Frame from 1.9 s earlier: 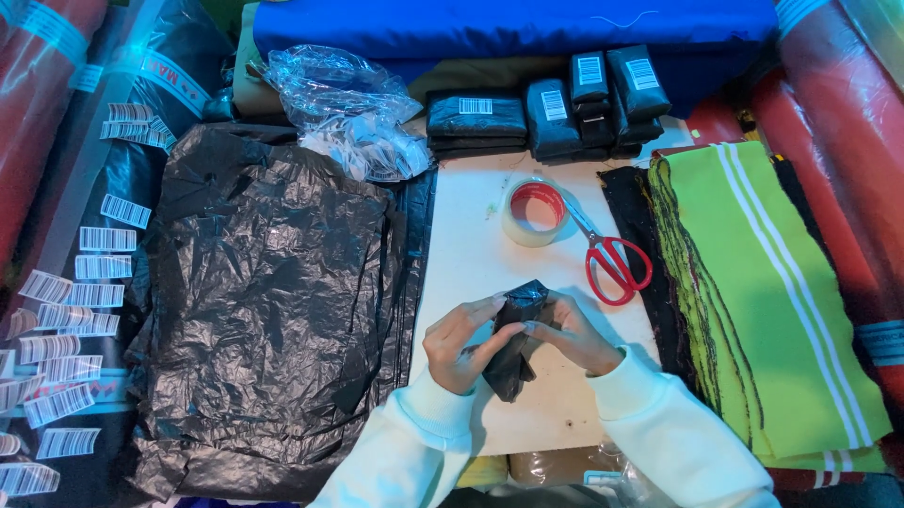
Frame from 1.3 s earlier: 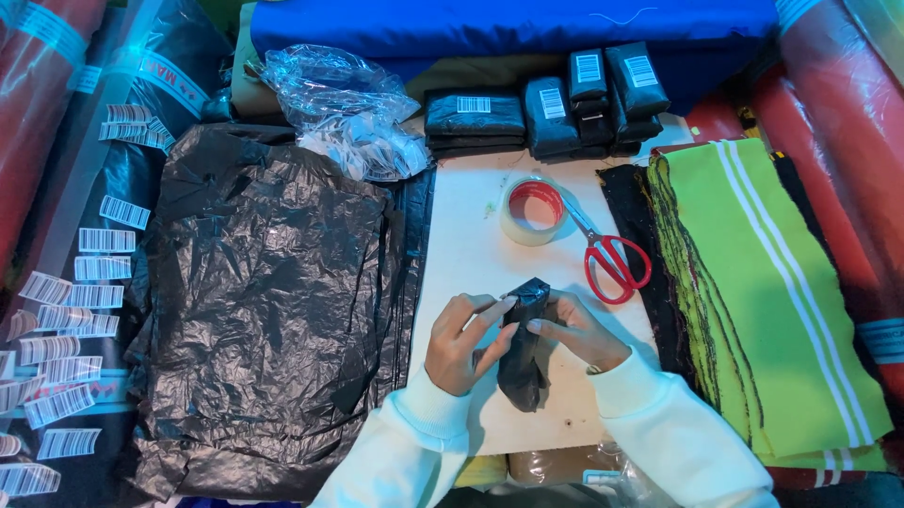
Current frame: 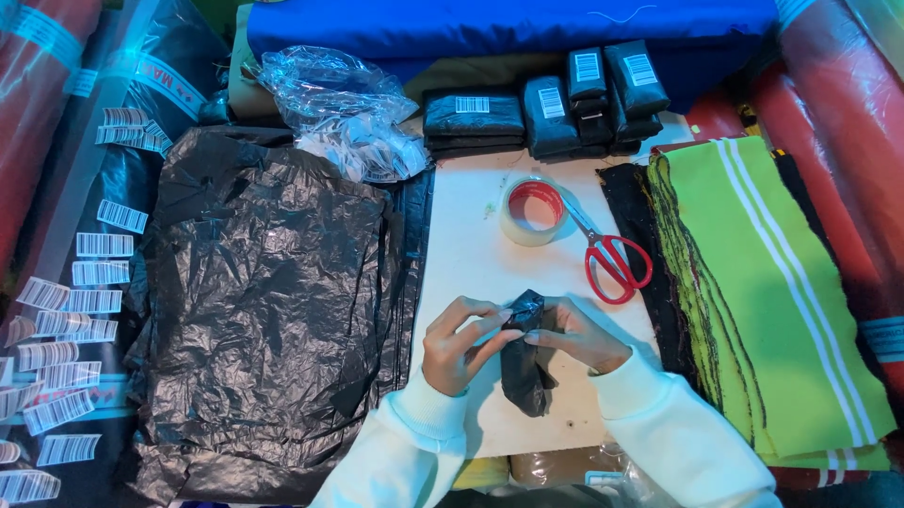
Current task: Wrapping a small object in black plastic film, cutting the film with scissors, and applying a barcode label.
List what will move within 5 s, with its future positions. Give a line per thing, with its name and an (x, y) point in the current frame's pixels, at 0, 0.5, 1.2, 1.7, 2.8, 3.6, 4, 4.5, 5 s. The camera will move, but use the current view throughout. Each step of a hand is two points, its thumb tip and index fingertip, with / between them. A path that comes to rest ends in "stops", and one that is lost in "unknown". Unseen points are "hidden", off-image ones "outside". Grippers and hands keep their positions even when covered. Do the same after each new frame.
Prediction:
small package in black plastic film: (524, 349) (517, 320) (520, 317) (519, 315) (492, 294) (507, 315) (510, 327) (513, 349) (507, 298)
left hand: (517, 330)/(508, 316) (497, 302)/(490, 308) (496, 294)/(495, 323) (506, 294)/(499, 301) (468, 272)/(446, 256) (499, 295)/(499, 289) (492, 293)/(497, 304) (495, 316)/(494, 320) (502, 327)/(508, 302)
right hand: (518, 338)/(509, 324) (516, 319)/(512, 295) (543, 288)/(502, 274) (550, 285)/(509, 266) (514, 309)/(509, 282) (544, 281)/(527, 269) (517, 299)/(531, 306) (513, 312)/(515, 315) (532, 287)/(552, 250)

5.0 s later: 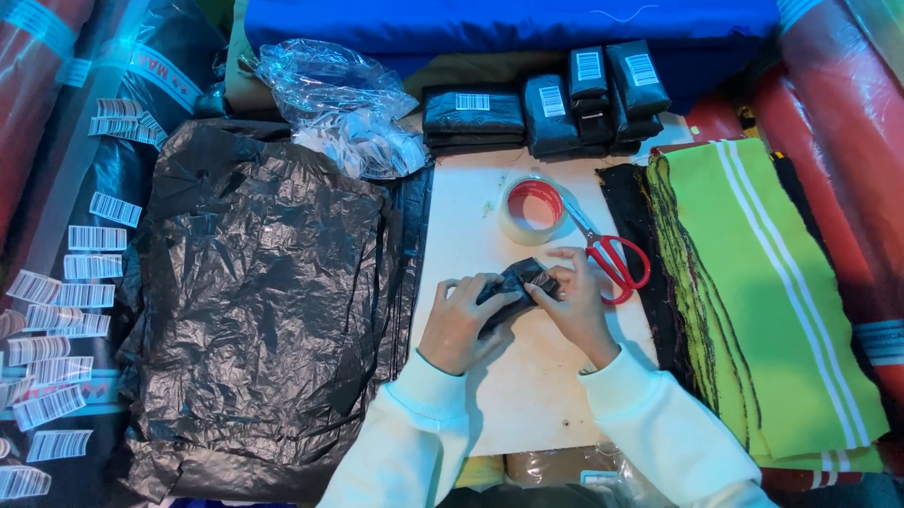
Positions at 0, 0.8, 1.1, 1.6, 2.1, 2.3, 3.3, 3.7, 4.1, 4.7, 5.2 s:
small package in black plastic film: (506, 296) (485, 296) (482, 296) (480, 296) (476, 297) (475, 296) (462, 287) stops
left hand: (501, 326)/(507, 301) (509, 310)/(515, 296) (505, 306)/(512, 286) (510, 300)/(508, 289) (511, 302)/(510, 279) (510, 302)/(511, 282) (502, 304)/(500, 292) (506, 310)/(501, 306) (506, 316)/(511, 292) (505, 317)/(506, 304) (501, 315)/(503, 305)
right hand: (531, 286)/(551, 249) (529, 293)/(519, 270) (529, 287)/(528, 275) (528, 284)/(526, 276) (527, 293)/(526, 303) (530, 297)/(528, 307) (515, 321)/(519, 323) (518, 314)/(523, 318) (517, 311)/(518, 314) (514, 308)/(518, 295) (520, 311)/(522, 305)

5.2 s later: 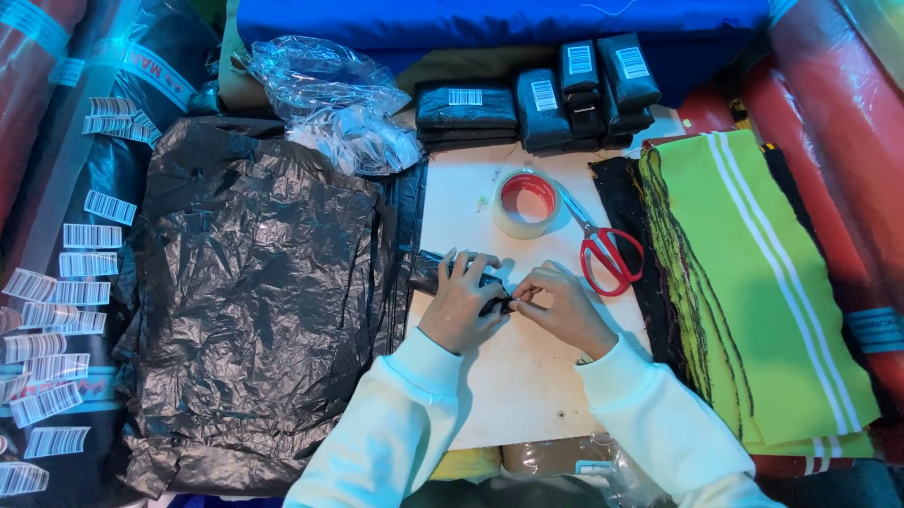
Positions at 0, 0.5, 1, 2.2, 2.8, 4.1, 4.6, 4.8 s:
small package in black plastic film: (459, 281) (466, 263) (473, 255) (480, 257) (486, 271) (493, 289) (488, 298) (485, 300)
left hand: (497, 309)/(499, 299) (491, 291)/(499, 281) (492, 300)/(486, 299) (489, 303)/(484, 300) (497, 305)/(488, 307) (483, 289)/(484, 297) (477, 290)/(476, 298) (477, 290)/(475, 299)
right hand: (516, 305)/(518, 299) (508, 304)/(515, 299) (507, 301)/(508, 299) (503, 302)/(501, 288) (510, 301)/(512, 303) (502, 282)/(503, 292) (492, 276)/(494, 289) (490, 283)/(490, 296)

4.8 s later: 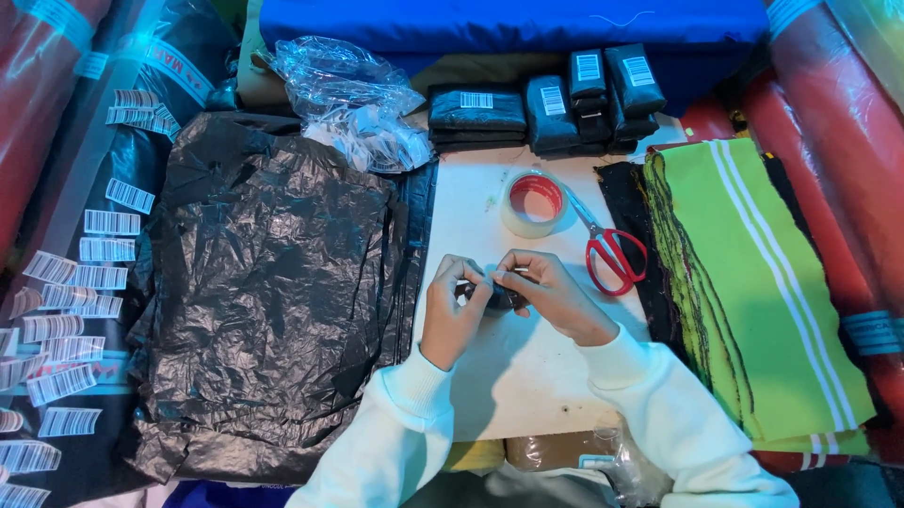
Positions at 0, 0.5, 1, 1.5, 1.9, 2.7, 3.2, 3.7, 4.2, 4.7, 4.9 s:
small package in black plastic film: (494, 292) (501, 286) (501, 295) (483, 300) (493, 271) stops
red-handled scissors: (599, 238) (599, 238) (599, 238) (599, 238) (599, 238) (599, 238) (599, 238) (600, 239) (588, 171) (585, 191) (616, 200)
left hand: (486, 282)/(484, 291) (517, 307)/(511, 282) (511, 311)/(502, 293) (487, 304)/(478, 281) (480, 301)/(473, 275) stops
right hand: (499, 275)/(499, 288) (508, 259)/(510, 272) (504, 278)/(501, 289) (496, 288)/(499, 300) (484, 294)/(489, 294) (484, 293)/(489, 293) (512, 278)/(512, 264) (604, 264)/(618, 241) (585, 185)/(601, 166) (576, 190)/(580, 206) (603, 199)/(607, 228)

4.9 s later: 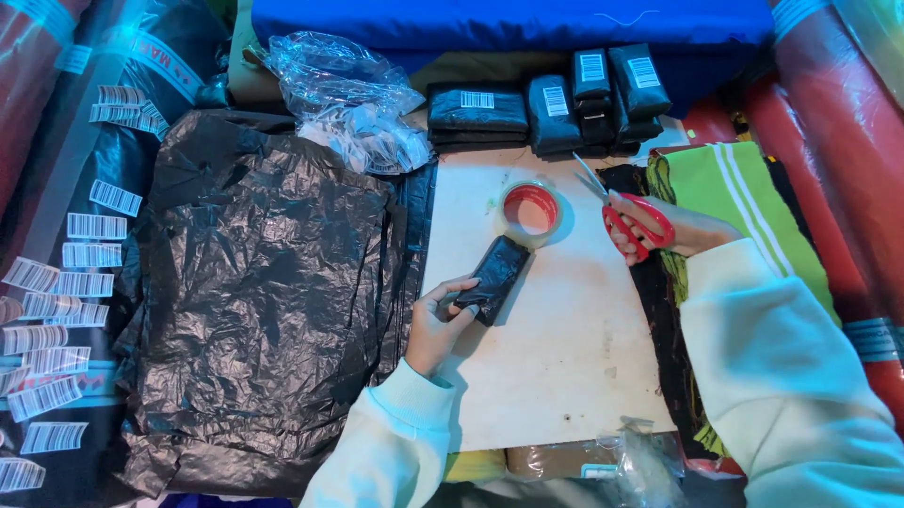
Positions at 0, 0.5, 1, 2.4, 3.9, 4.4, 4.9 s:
red-handled scissors: (616, 205) (588, 208) (585, 200) (610, 206) (590, 202) (598, 194) (590, 251)
right hand: (603, 204)/(606, 233) (583, 208)/(591, 229) (579, 200)/(582, 214) (598, 196)/(603, 230) (583, 207)/(584, 214) (583, 203)/(599, 200) (591, 270)/(600, 245)

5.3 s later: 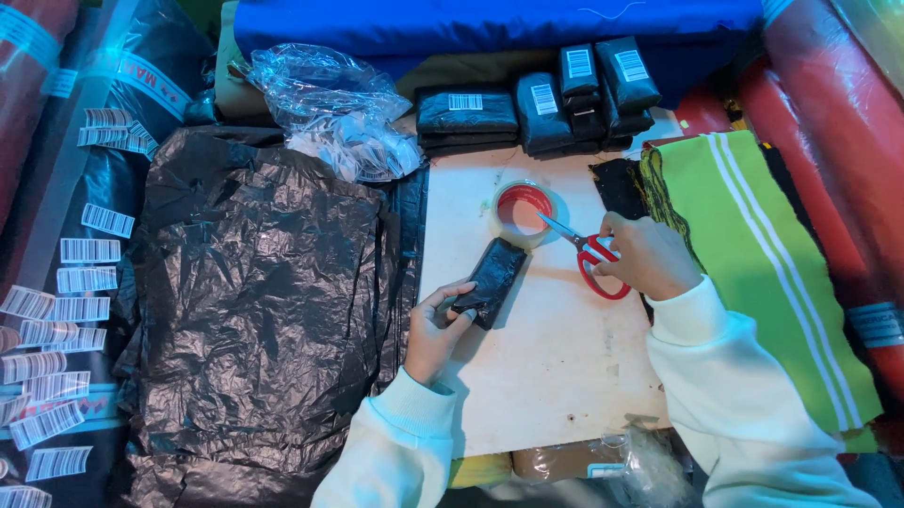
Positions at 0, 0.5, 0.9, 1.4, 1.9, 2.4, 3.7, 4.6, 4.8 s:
small package in black plastic film: (490, 282) (490, 281) (488, 281) (486, 280) (484, 281) (484, 281) (489, 283) (486, 302) (483, 305)
left hand: (471, 311)/(474, 286) (470, 311)/(475, 286) (469, 310)/(473, 286) (472, 308)/(474, 283) (473, 308)/(473, 284) (474, 307)/(473, 284) (462, 305)/(474, 285) (447, 298)/(455, 271) (453, 300)/(450, 283)
right hand: (597, 275)/(604, 242) (551, 212)/(545, 212) (550, 209)/(545, 214) (487, 295)/(491, 303) (478, 301)/(488, 309) (477, 297)/(489, 309) (483, 305)/(485, 283) (503, 313)/(511, 281) (489, 323)/(485, 289)

